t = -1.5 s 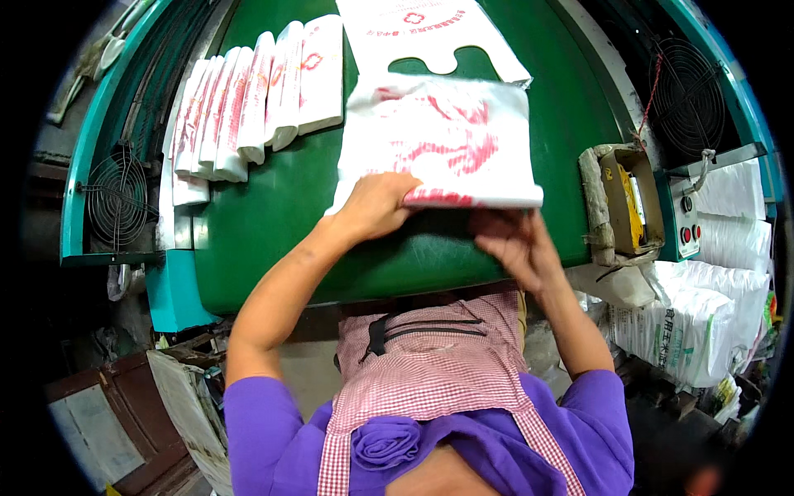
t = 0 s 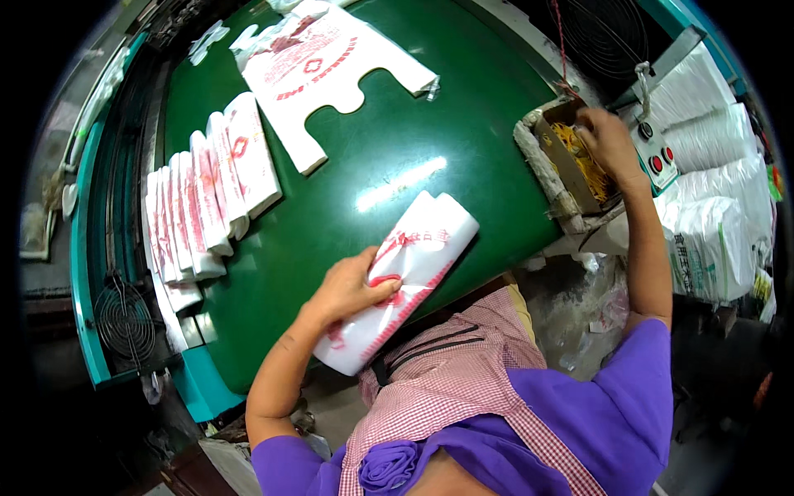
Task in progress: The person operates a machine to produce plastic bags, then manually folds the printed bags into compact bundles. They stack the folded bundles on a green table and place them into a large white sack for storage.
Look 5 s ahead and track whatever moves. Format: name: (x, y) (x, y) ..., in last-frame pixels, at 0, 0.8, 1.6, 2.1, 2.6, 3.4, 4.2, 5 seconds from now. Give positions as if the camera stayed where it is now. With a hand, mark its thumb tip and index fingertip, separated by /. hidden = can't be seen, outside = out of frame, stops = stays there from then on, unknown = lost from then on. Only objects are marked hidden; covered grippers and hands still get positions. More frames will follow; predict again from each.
white plastic bag stack with red print: (399, 280) (329, 290) (411, 188) (365, 251) (315, 200) (228, 162) (238, 158) (238, 158)
white plastic bag stack with red print: (316, 68) (316, 68) (316, 68) (316, 68) (316, 68) (316, 68) (353, 181) (355, 179)
yellow rubber band: hidden hidden hidden (390, 160) (328, 158) (232, 153) hidden hidden
left hand: (397, 286)/(382, 259) (309, 296)/(320, 267) (375, 210)/(381, 170) (363, 248)/(358, 203) (287, 185)/(285, 169) (257, 201)/(244, 183) (468, 294)/(492, 266) (461, 302)/(467, 266)
right hand: (580, 127)/(582, 116) (585, 145)/(588, 143) (413, 177)/(397, 165) (442, 158)/(442, 163) (371, 192)/(360, 176) (251, 139)/(252, 131) (421, 203)/(403, 181) unknown

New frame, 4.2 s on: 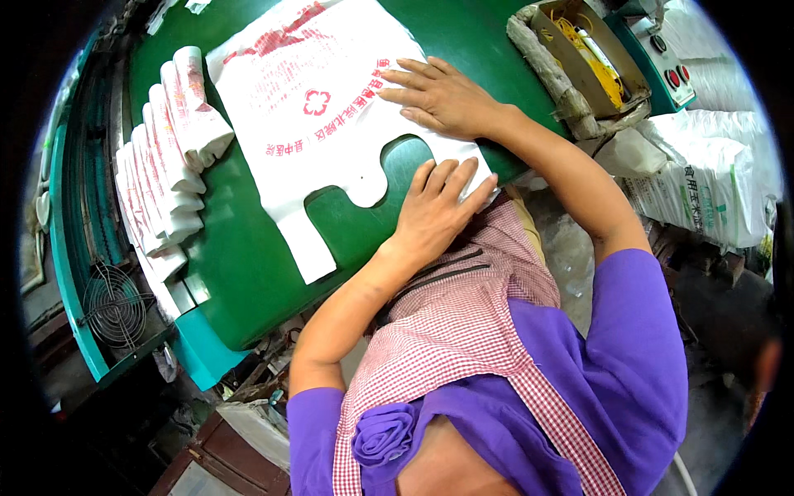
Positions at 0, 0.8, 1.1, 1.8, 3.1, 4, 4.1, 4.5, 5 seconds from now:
white plastic bag stack with red print: (325, 99) (328, 96) (329, 95) (330, 100) (328, 120) (312, 103) (317, 101) (326, 109) (339, 135)
small plastic scrap strip: outside outside (477, 221) (433, 168) (425, 220) (425, 220) (425, 220) (425, 220) hidden
left hand: (468, 211)/(494, 178) (461, 220)/(464, 176) (476, 204)/(490, 197) (430, 185)/(434, 168) (329, 244)/(332, 231) (339, 138)/(329, 120) (348, 163)/(334, 126) (335, 183)/(343, 164) (320, 169)/(330, 144)

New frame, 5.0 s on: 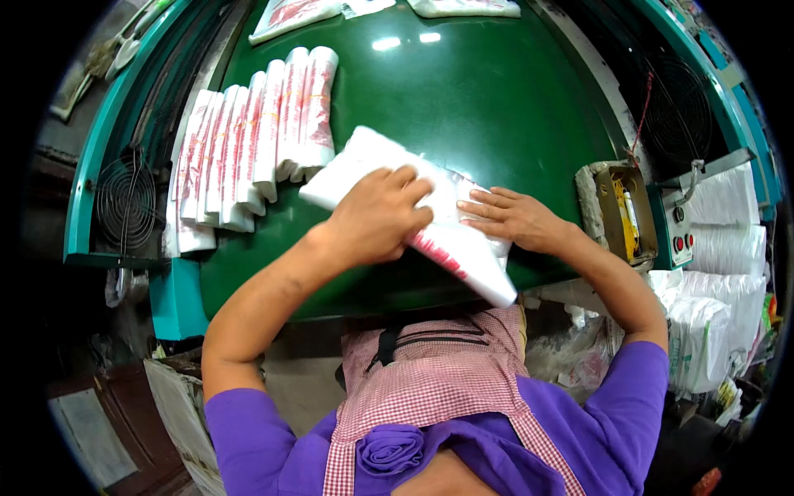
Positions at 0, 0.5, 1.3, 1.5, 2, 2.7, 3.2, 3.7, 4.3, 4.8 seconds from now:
white plastic bag stack with red print: (422, 217) (431, 232) (410, 260) (407, 196) (373, 210) (358, 114) (321, 117) (314, 124) stops
white plastic bag stack with red print: (469, 7) (469, 7) (469, 7) (469, 7) (469, 7) (469, 7) (456, 10) (457, 84) (438, 95) (451, 191)
yellow rubber band: hidden hidden hidden hidden (525, 126) (357, 106) (316, 98) hidden hidden hidden
left hand: (396, 237)/(413, 221) (381, 284)/(399, 255) (407, 265)/(406, 240) (395, 204)/(399, 175) (377, 215)/(402, 191) (348, 152)/(346, 123) (324, 176)/(333, 157) (329, 166)/(336, 151) (384, 204)/(391, 198) (361, 296)/(374, 278)
right hand: (497, 228)/(468, 224) (481, 285)/(475, 250) (622, 168)/(621, 167) (559, 148)/(560, 145) (561, 159)/(545, 151) (349, 120)/(367, 84) (416, 40)/(418, 32) (449, 157)/(453, 153) outside (518, 316)/(512, 281)

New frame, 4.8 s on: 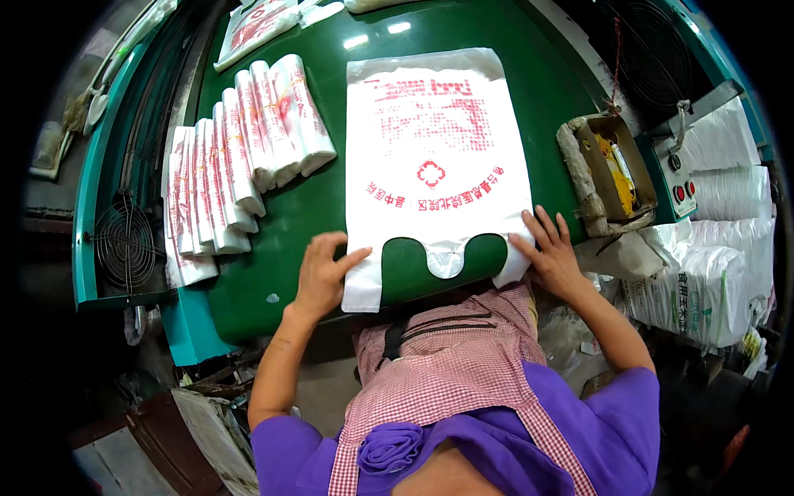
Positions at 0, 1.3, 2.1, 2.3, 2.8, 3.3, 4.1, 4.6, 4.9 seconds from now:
white plastic bag stack with red print: (434, 155) (428, 151) (429, 211) (437, 199) (431, 225) (413, 240) (396, 181) (430, 126) (366, 108)
yellow rubber band: hidden hidden hidden hidden hidden hidden (521, 105) (399, 128) hidden
left hand: (355, 271)/(366, 250) (421, 223)/(430, 191) (401, 235)/(410, 221) (411, 214)/(424, 202) (381, 223)/(380, 197) (428, 254)/(419, 230) (390, 212)/(408, 176) (368, 135)/(359, 103) (308, 145)/(299, 113)
right hand: (522, 279)/(510, 241) (459, 229)/(456, 184) (507, 229)/(478, 225) (524, 221)/(493, 216) (483, 215)/(491, 202) (600, 146)/(597, 143) (543, 131)/(528, 141) (400, 139)/(409, 103) (328, 102)/(336, 77)

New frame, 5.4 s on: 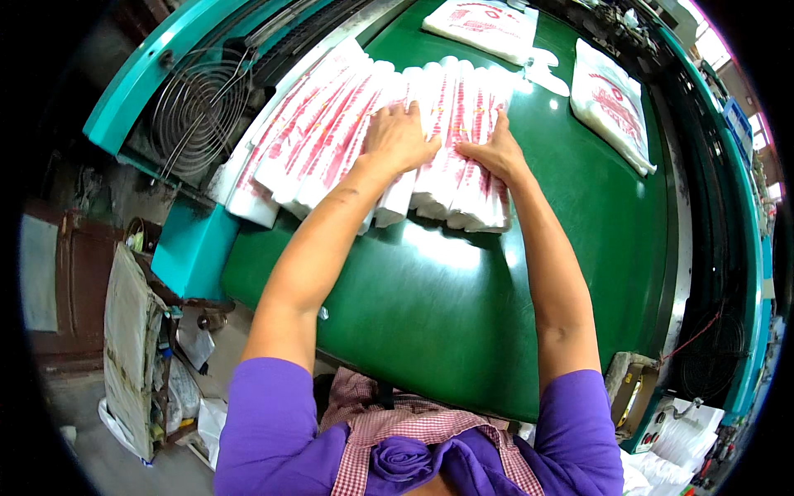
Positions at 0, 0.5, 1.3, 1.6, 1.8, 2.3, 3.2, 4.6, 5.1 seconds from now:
white plastic bag stack with red print: (493, 151) (498, 195) hidden hidden hidden hidden hidden hidden hidden
row of folded bag bundles: (378, 143) (380, 163) (397, 160) (394, 168) (417, 188) (497, 278) (533, 264) (508, 278) (526, 299)
left hand: (432, 136)/(412, 107) (381, 135)/(354, 106) (328, 121)/(302, 117) (320, 144)/(295, 137) (338, 208)/(311, 192) (444, 327)/(436, 320) (441, 157)/(450, 164) (419, 391)/(413, 386) (440, 293)/(426, 272)
right hand: (456, 148)/(505, 114) (462, 181)/(517, 150) (452, 180)/(509, 152) (443, 187)/(494, 153) (488, 185)/(515, 146) (509, 215)/(511, 171) (619, 267)/(608, 258) (524, 165)/(519, 144) (576, 293)/(603, 257)

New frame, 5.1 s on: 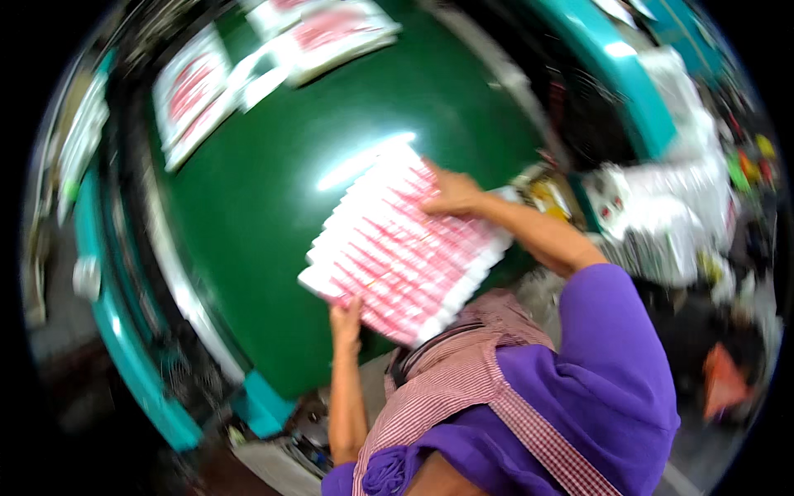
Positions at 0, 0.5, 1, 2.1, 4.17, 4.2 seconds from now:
row of folded bag bundles: (403, 248) (388, 289) (538, 250) (691, 287) (676, 245) (675, 246)
large white sack: (658, 236) (658, 236) (658, 236) (658, 236) (673, 232) (675, 233)
left hand: (362, 299)/(351, 290) (338, 310)/(324, 285) (452, 295)/(411, 231) (690, 265)/(686, 252) (683, 254)/(682, 253) (683, 254)/(681, 253)
right hand: (422, 217)/(423, 161) (417, 273)/(437, 217) (583, 275)/(614, 226) (698, 311)/(699, 315) (687, 257)/(686, 259) (689, 261)/(688, 263)

